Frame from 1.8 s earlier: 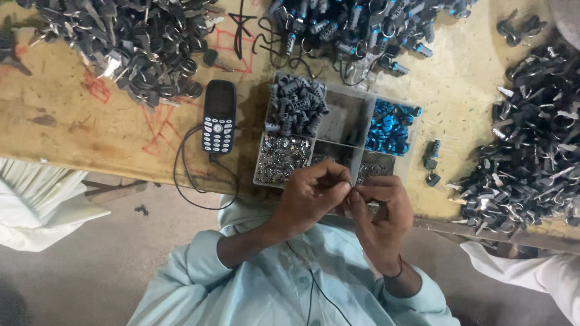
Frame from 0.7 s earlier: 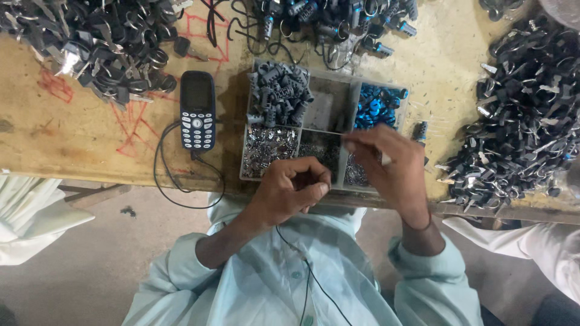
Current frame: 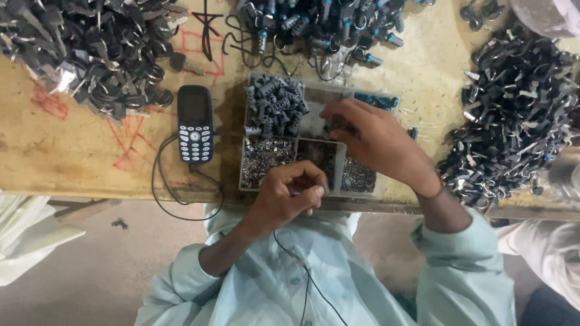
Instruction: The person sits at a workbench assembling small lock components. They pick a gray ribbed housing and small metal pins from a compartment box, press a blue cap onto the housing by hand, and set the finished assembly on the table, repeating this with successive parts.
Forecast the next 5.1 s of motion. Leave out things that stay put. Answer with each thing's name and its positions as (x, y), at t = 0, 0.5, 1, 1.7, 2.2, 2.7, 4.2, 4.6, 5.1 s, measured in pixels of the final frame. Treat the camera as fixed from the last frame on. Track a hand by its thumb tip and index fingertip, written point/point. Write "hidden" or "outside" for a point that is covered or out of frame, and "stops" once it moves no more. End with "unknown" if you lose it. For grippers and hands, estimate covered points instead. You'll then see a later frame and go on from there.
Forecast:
lock cylinder with black keys: (412, 133) (412, 133) (412, 133) (412, 133) (412, 133) (412, 133) (380, 245) hidden hidden
gray ribbed lock housing: (337, 123) (335, 189) (331, 189) (326, 195) (334, 189) hidden (345, 199) hidden hidden
blue lock cap: hidden hidden hidden hidden (341, 188) hidden (348, 203) hidden hidden
left hand: (321, 189)/(322, 188) (325, 191)/(320, 190) (322, 194)/(313, 194) (323, 199)/(325, 188) (321, 204)/(331, 194) (324, 220)/(336, 199) (323, 225)/(318, 223) (274, 172)/(267, 169) (276, 179)/(272, 172)
right hand: (341, 139)/(328, 123) (343, 182)/(341, 171) (337, 187)/(334, 178) (361, 148)/(360, 139) (351, 190)/(347, 183) (331, 211)/(337, 185) (352, 268)/(338, 215) (319, 186)/(320, 173) (313, 179)/(314, 168)

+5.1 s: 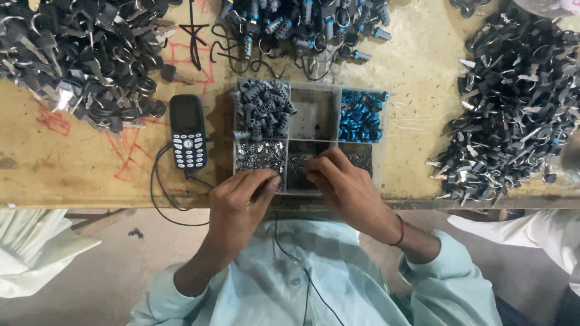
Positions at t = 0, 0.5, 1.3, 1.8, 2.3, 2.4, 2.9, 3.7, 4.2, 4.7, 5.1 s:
handful of gray ribbed housings: (266, 107) (266, 107) (266, 107) (266, 107) (266, 107) (266, 107) (266, 107) (266, 107) (312, 121) (313, 116) (313, 116)
left hand: (275, 182)/(271, 175) (315, 191)/(323, 178) (316, 195)/(321, 191) (318, 192)/(320, 187) (323, 193)/(331, 190) (324, 193)/(330, 190) (327, 199)/(329, 192) (318, 221)/(319, 216) (324, 225)/(323, 222) (324, 222)/(323, 218) (329, 227)/(332, 220)
right hand: (313, 180)/(313, 168) (332, 182)/(324, 181) (330, 186)/(327, 173) (364, 174)/(368, 170) (331, 197)/(340, 190) (333, 200)/(343, 192) (332, 201)/(345, 198) (272, 146)/(271, 96) (320, 118)/(316, 106) (328, 36)/(322, 27) (161, 75)/(135, 67)

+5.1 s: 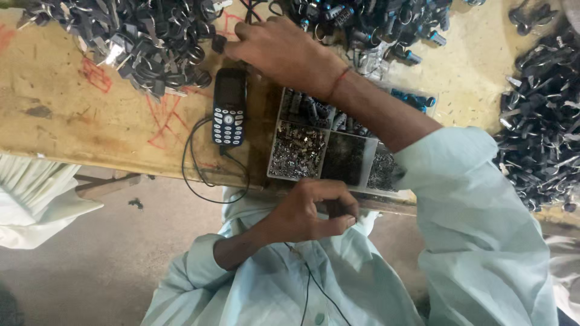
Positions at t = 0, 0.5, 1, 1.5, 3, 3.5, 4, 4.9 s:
left hand: (347, 223)/(351, 216) (337, 209)/(337, 205) (343, 201)/(344, 198) (348, 204)/(351, 198) (311, 192)/(313, 190) (316, 179)/(318, 178) (331, 186)/(333, 187) (339, 174)/(343, 172)
right hand: (210, 45)/(187, 32) (387, 53)/(388, 50) (351, 60)/(353, 46) (332, 91)/(327, 86) outside (356, 178)/(353, 158) (385, 150)/(388, 144) (353, 181)/(360, 159)

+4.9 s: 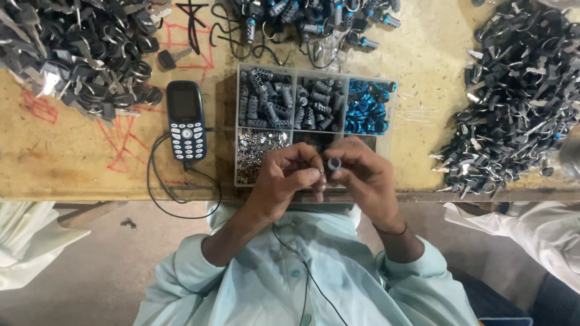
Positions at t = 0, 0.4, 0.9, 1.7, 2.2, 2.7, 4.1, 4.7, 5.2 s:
gray ribbed lock housing: (334, 164) hidden hidden (328, 176) (331, 175) hidden (321, 181) (365, 170) (402, 160)
blue lock cap: hidden hidden hidden hidden (336, 174) hidden (326, 183) (368, 167) (404, 155)
pair of black-headed keys: hidden hidden hidden hidden hidden hidden hidden (410, 129) (410, 147)
left hand: (316, 172)/(320, 169) (319, 181)/(317, 181) (330, 197)/(322, 172) (327, 184)/(326, 178) (319, 192)/(326, 181) (313, 200)/(320, 185) (312, 187)/(327, 168) (283, 169)/(278, 162) (273, 172)/(265, 169)
right hand: (333, 176)/(334, 153) (338, 171)/(329, 160) (330, 183)/(331, 161) (363, 114)/(362, 105) (346, 178)/(348, 173) (316, 193)/(319, 178) (342, 185)/(346, 162) (406, 140)/(424, 116) (317, 172)/(319, 162)

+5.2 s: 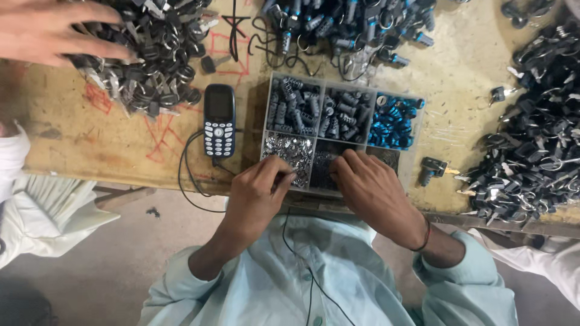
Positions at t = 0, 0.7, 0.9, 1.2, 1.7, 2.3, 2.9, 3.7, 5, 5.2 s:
left hand: (294, 176)/(286, 173) (337, 179)/(342, 169) (338, 179)/(345, 166) (336, 181)/(344, 168) (337, 179)/(341, 168) (322, 191)/(327, 184) (311, 190)/(312, 184) (323, 185)/(328, 178) (333, 199)/(337, 194) (338, 203)/(339, 199)
right hand: (337, 181)/(340, 171) (357, 175)/(352, 178) (356, 178)/(351, 179) (355, 180)/(352, 180) (355, 176)/(350, 178) (333, 189)/(335, 184) (334, 188)/(336, 179) (338, 194)/(344, 185) (356, 193)/(353, 166) (354, 196)/(352, 181)

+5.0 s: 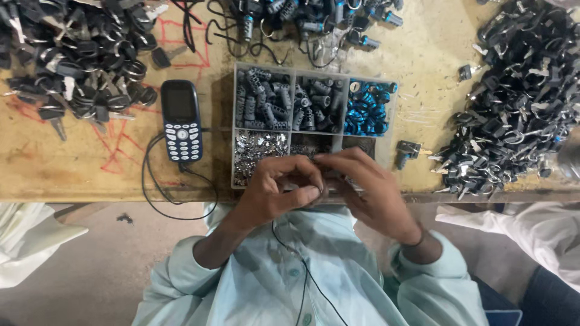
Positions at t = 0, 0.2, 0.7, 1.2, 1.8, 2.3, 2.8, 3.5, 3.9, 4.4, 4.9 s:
gray ribbed lock housing: (401, 160) (401, 160) (401, 160) (401, 160) (401, 160) (401, 160) (392, 154) (320, 166) hidden hidden hidden
blue lock cap: (403, 155) (403, 155) (403, 155) (403, 155) (403, 155) (403, 155) (368, 161) (319, 170) hidden hidden hidden
pair of black-headed keys: (410, 148) (410, 148) (410, 148) (410, 148) (410, 148) (410, 148) (405, 148) (339, 190) hidden hidden hidden
gray ribbed lock housing: hidden (333, 183) (324, 181) (327, 185) (333, 185) (326, 185) (319, 186) (307, 196) hidden hidden hidden
blue lock cap: hidden hidden hidden hidden (341, 184) (333, 187) (325, 190) hidden hidden hidden hidden
left hand: (314, 192)/(317, 186) (319, 195)/(319, 191) (320, 182)/(315, 177) (324, 194)/(328, 184) (324, 201)/(328, 192) (320, 198)/(329, 179) (319, 193)/(328, 180) (326, 196)/(328, 181) (273, 173)/(266, 169) (263, 166)/(257, 163) (316, 183)/(323, 175)
right hand: (336, 183)/(330, 157) (333, 185)/(331, 170) (344, 187)/(329, 175) (356, 96)/(361, 91) (349, 194)/(344, 179) (325, 195)/(331, 179) (413, 160)/(424, 144) (318, 207)/(341, 167) (337, 182)/(339, 173) (314, 173)/(312, 161) (334, 184)/(328, 183)

